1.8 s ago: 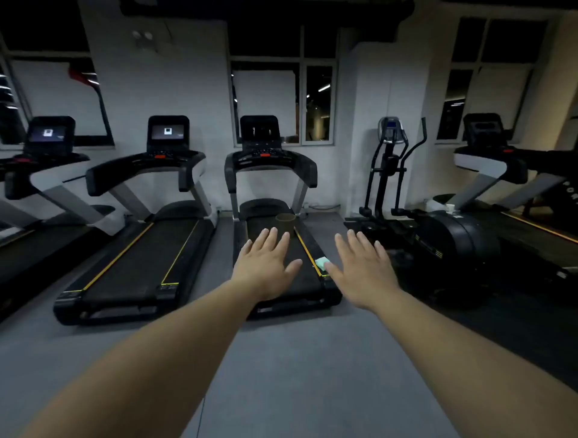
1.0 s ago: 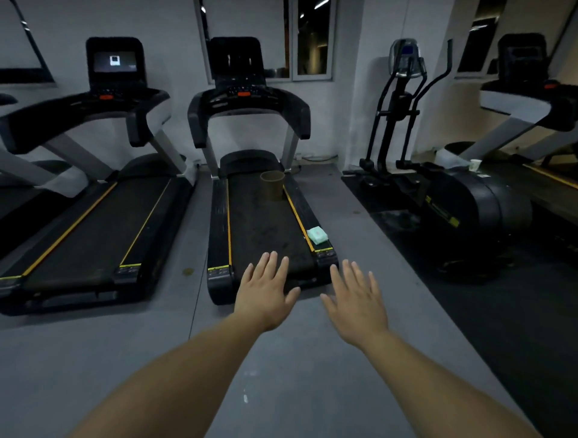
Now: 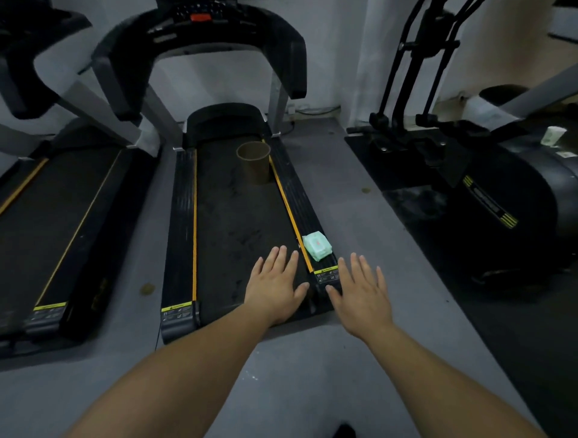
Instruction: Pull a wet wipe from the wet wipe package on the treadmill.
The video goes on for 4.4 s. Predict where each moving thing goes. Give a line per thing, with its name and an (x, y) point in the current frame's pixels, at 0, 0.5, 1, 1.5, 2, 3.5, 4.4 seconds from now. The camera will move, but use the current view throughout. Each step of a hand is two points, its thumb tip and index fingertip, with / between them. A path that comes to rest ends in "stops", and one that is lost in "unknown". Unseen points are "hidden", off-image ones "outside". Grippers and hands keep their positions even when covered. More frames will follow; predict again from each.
left hand: (305, 278)/(293, 247) (312, 220)/(302, 202) (309, 226)/(301, 209) (317, 247)/(305, 231) (316, 253)/(306, 236) stops
right hand: (329, 283)/(343, 256) (331, 219)/(337, 207) (317, 221)/(325, 219) (314, 245)/(323, 238) (310, 247)/(319, 242) (316, 249)/(317, 244) (321, 236)/(321, 239)

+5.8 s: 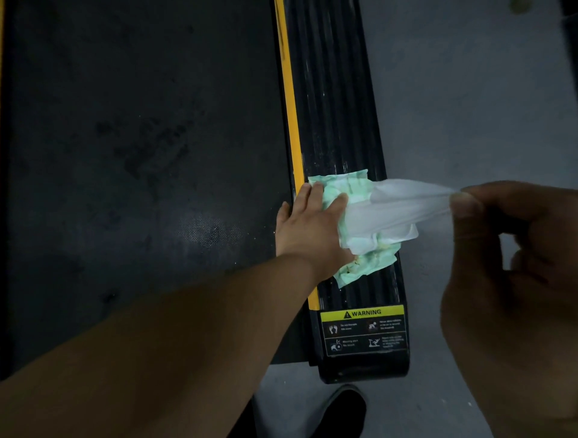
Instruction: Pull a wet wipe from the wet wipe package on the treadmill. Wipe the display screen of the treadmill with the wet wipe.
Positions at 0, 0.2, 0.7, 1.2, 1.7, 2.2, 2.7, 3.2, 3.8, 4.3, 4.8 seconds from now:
white wet wipe: hidden hidden hidden hidden (333, 172) (333, 201) (361, 236) (379, 218) (381, 229) (387, 191) hidden

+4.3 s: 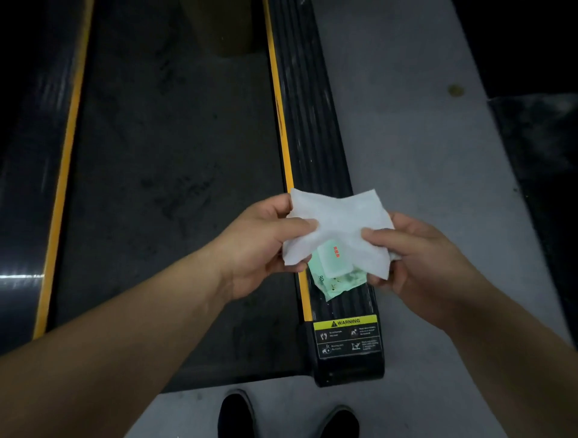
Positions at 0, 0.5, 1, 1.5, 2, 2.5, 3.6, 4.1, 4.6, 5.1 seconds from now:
white wet wipe: (340, 228) (344, 167) hidden hidden hidden hidden hidden hidden hidden hidden
left hand: (315, 226)/(323, 214) (316, 170)/(301, 134) unknown
right hand: (364, 235)/(352, 223) (363, 166)/(377, 93) unknown

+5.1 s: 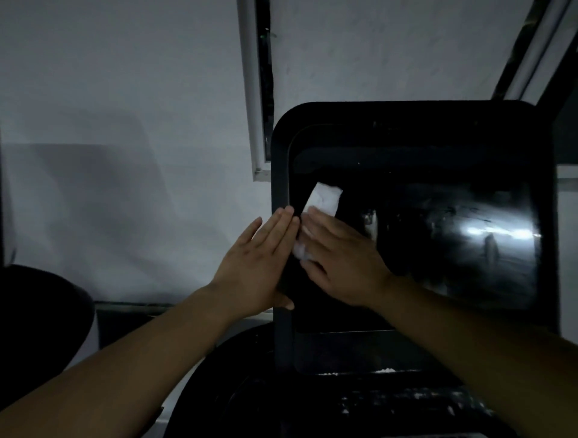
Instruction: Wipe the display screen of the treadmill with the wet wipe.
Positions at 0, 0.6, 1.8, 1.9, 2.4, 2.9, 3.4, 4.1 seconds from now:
white wet wipe: (316, 215) (320, 257) (369, 202) (339, 203) (387, 209) (384, 233) (373, 247) (388, 269)
left hand: (295, 303)/(292, 217) (293, 307)/(293, 219) (324, 267)/(315, 193) (326, 266)/(317, 193) (325, 270)/(316, 194) (325, 274)/(318, 196) (325, 274)/(318, 196) (330, 275)/(319, 196)
right hand: (305, 257)/(305, 232) (313, 282)/(319, 285) (365, 222)/(361, 199) (339, 224)/(331, 202) (385, 229)/(380, 206) (384, 254)/(376, 233) (373, 264)/(366, 246) (384, 287)/(379, 265)

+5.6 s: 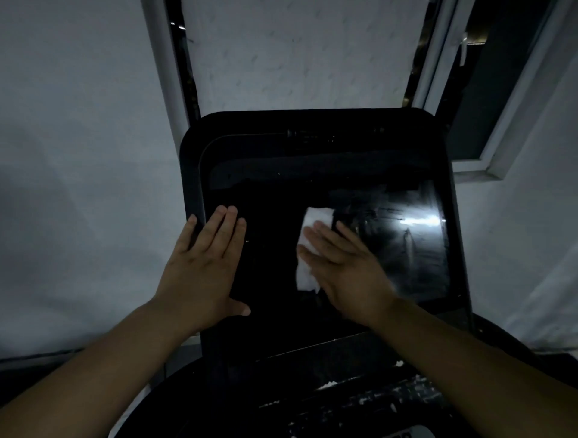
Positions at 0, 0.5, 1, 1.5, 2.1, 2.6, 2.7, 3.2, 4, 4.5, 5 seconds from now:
white wet wipe: (313, 247) (338, 229) (334, 236) (312, 237) (317, 217) (307, 245) (335, 238) (323, 269) (388, 266) (377, 270) (390, 233)
left hand: (258, 306)/(238, 212) (260, 301)/(238, 211) (256, 307)/(238, 213) (300, 293)/(272, 208) (305, 288)/(280, 207) (306, 289)/(281, 207) (306, 289)/(281, 207) (308, 289)/(281, 207) (308, 290)/(282, 208) (318, 291)/(288, 206) (332, 290)/(316, 210)
right hand: (318, 266)/(303, 245) (340, 245)/(329, 224) (341, 254)/(324, 232) (315, 254)/(302, 236) (325, 240)/(309, 219) (313, 264)/(298, 246) (340, 255)/(326, 238) (329, 288)/(314, 268) (383, 283)/(381, 262) (374, 287)/(368, 266) (389, 252)/(379, 234)

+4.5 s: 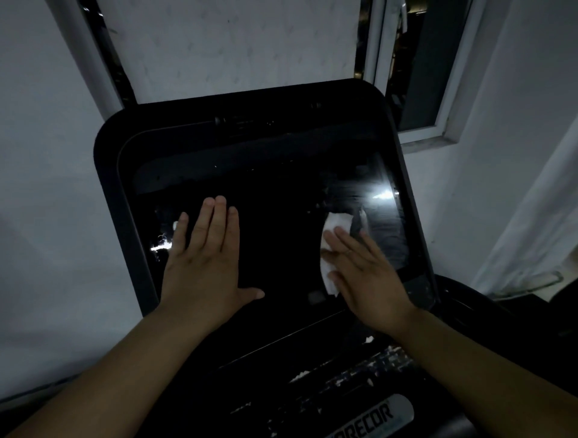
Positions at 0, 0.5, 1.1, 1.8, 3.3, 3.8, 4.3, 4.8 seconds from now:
white wet wipe: (334, 251) (343, 211) (339, 193) (314, 199) (343, 263) (341, 274) (358, 265) (380, 225)
left hand: (273, 284)/(226, 200) (290, 279)/(259, 200) (288, 280)/(259, 200) (288, 279)/(258, 200) (322, 285)/(298, 198) (323, 280)/(303, 202) stops
right hand: (333, 269)/(325, 249) (343, 231)/(333, 215) (338, 214)/(330, 197) (317, 222)/(305, 199) (354, 283)/(340, 267) (349, 295)/(337, 279) (363, 287)/(352, 266) (379, 249)/(370, 229)

